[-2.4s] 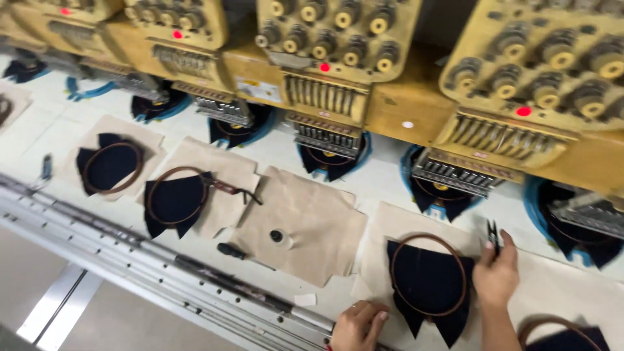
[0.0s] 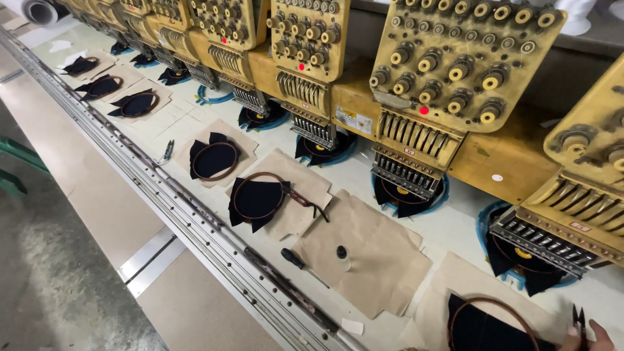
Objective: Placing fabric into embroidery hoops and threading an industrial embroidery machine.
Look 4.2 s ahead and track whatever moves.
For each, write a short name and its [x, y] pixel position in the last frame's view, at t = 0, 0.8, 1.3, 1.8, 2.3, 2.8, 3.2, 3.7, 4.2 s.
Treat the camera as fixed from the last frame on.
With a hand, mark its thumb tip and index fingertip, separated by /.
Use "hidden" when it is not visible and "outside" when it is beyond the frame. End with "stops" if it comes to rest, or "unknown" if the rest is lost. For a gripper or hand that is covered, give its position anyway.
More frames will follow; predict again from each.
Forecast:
dark blue thread snips: hidden [578, 326] [575, 324] outside [325, 267] [292, 215] [296, 191] [294, 190] [297, 195]

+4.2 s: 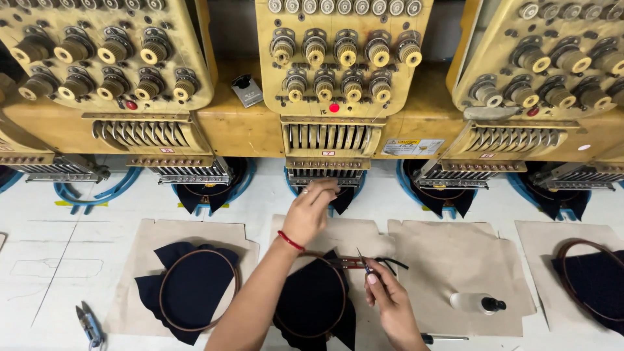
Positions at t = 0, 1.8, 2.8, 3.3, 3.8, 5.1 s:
dark blue thread snips: [368, 267] hidden hidden [383, 237] hidden [335, 312]
thin embroidery thread: hidden hidden hidden [340, 211] [343, 267] hidden
left hand: [325, 197]/[334, 196] [328, 142]/[327, 144] [323, 222]/[328, 227] [342, 277]/[342, 278] [335, 243]/[336, 243] [331, 261]/[334, 247]

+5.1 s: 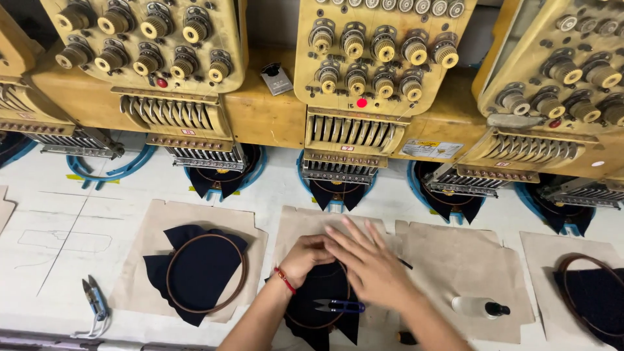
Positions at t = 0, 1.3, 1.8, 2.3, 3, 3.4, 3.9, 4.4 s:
thin embroidery thread: hidden [350, 168] [350, 168] [348, 169] [347, 168] [346, 168] [345, 176] [344, 183]
left hand: [336, 255]/[339, 242] [335, 169]/[342, 169] [336, 169]/[342, 169] [335, 170]/[341, 170] [337, 168]/[343, 169] [341, 165]/[346, 168] [334, 215]/[336, 217] [336, 187]/[340, 186]
right hand: [347, 267]/[323, 241] [356, 165]/[356, 167] [358, 167]/[356, 172] [355, 167]/[357, 180] [353, 165]/[352, 169] [350, 165]/[350, 167] [338, 230]/[337, 219] [349, 180]/[349, 179]

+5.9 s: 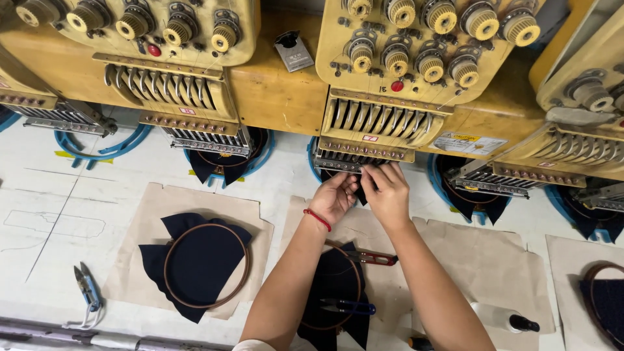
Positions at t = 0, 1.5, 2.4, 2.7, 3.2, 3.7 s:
right hand: [365, 167]/[365, 169] [351, 178]/[352, 178] stops

